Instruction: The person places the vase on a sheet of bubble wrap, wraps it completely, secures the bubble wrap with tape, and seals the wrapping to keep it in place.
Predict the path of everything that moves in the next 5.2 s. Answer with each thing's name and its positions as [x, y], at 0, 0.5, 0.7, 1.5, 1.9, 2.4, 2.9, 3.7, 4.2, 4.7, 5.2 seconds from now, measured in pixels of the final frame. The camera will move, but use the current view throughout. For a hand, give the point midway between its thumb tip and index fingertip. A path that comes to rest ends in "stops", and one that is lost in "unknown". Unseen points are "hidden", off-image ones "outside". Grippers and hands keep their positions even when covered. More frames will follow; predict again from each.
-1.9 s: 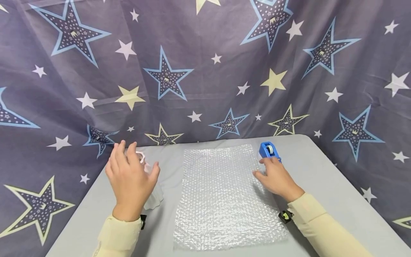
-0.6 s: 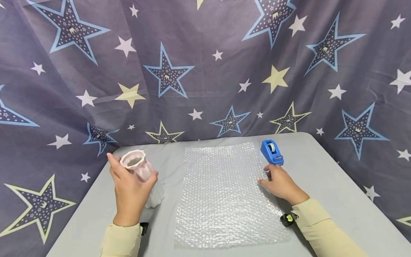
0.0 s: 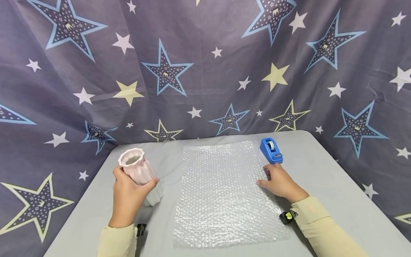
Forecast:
pink and white ribbed vase: [144, 178] [144, 178] [142, 175] [153, 157] [164, 153] [181, 156] [192, 163] [205, 175] [210, 183] [216, 192] [221, 200]
left hand: [136, 171] [137, 171] [135, 169] [147, 154] [160, 150] [175, 154] [187, 161] [201, 172] [210, 180] [218, 188] [224, 196]

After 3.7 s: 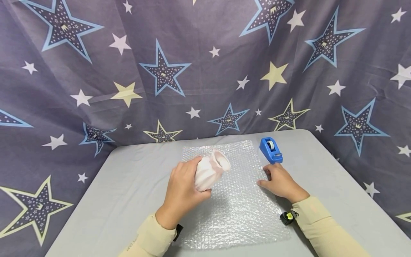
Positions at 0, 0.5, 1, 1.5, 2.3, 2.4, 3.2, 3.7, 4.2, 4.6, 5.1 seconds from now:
pink and white ribbed vase: [202, 177] [208, 185] [214, 194] [219, 202] [226, 211] [227, 213] [230, 220] stops
left hand: [200, 173] [209, 181] [217, 189] [224, 197] [234, 209] [235, 211] [239, 217] [240, 218] [242, 226] [237, 224] [226, 225]

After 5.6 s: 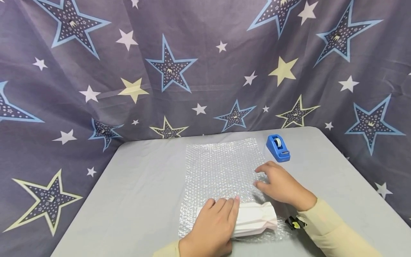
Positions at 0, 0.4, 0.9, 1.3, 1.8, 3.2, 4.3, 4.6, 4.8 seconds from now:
pink and white ribbed vase: [237, 219] [237, 219] [237, 218] [237, 217] [237, 216] [237, 213] [236, 209] stops
left hand: [229, 216] [231, 219] [230, 215] [230, 214] [228, 213] [223, 214] stops
right hand: [249, 176] [247, 179] [243, 185] [239, 194] [238, 207] [239, 212] [238, 205] stops

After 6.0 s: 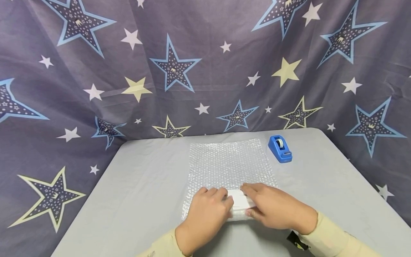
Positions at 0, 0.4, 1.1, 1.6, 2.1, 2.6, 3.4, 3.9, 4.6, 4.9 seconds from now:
pink and white ribbed vase: [238, 203] [238, 202] [238, 201] [237, 199] [237, 198] [236, 197] [236, 196] stops
left hand: [224, 207] [225, 205] [224, 201] [225, 199] [225, 196] [224, 195] [223, 199] stops
right hand: [238, 197] [238, 198] [241, 206] [241, 209] [242, 207] [242, 206] [241, 203] [239, 201] [239, 198] [238, 197]

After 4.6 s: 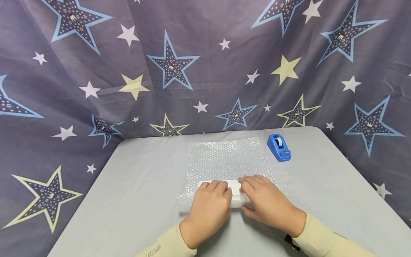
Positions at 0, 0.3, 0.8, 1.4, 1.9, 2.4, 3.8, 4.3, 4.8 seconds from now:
pink and white ribbed vase: [235, 193] [235, 192] [235, 191] [235, 190] [234, 188] [234, 187] [234, 184] stops
left hand: [222, 197] [222, 198] [222, 197] [222, 194] [221, 191] [221, 187] [217, 182] [218, 178] [217, 176]
right hand: [237, 198] [237, 196] [236, 195] [235, 194] [235, 191] [234, 187] [236, 182] stops

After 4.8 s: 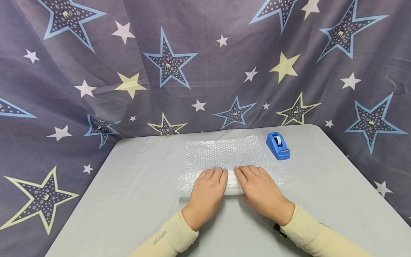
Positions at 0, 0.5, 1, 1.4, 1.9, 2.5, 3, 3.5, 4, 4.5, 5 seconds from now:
pink and white ribbed vase: [232, 182] [232, 184] [232, 189] [233, 195] [233, 197] [233, 195] [233, 194] [232, 193] [232, 192] stops
clear bubble wrap sheet: [229, 169] [229, 171] [229, 175] [230, 180] [231, 182] [230, 181] [230, 180] [230, 179] stops
left hand: [216, 175] [214, 179] [214, 186] [214, 195] [215, 197] [215, 196] [216, 196] [217, 191] stops
right hand: [234, 179] [235, 182] [237, 186] [240, 194] [240, 197] [239, 195] [238, 193] [236, 191] stops

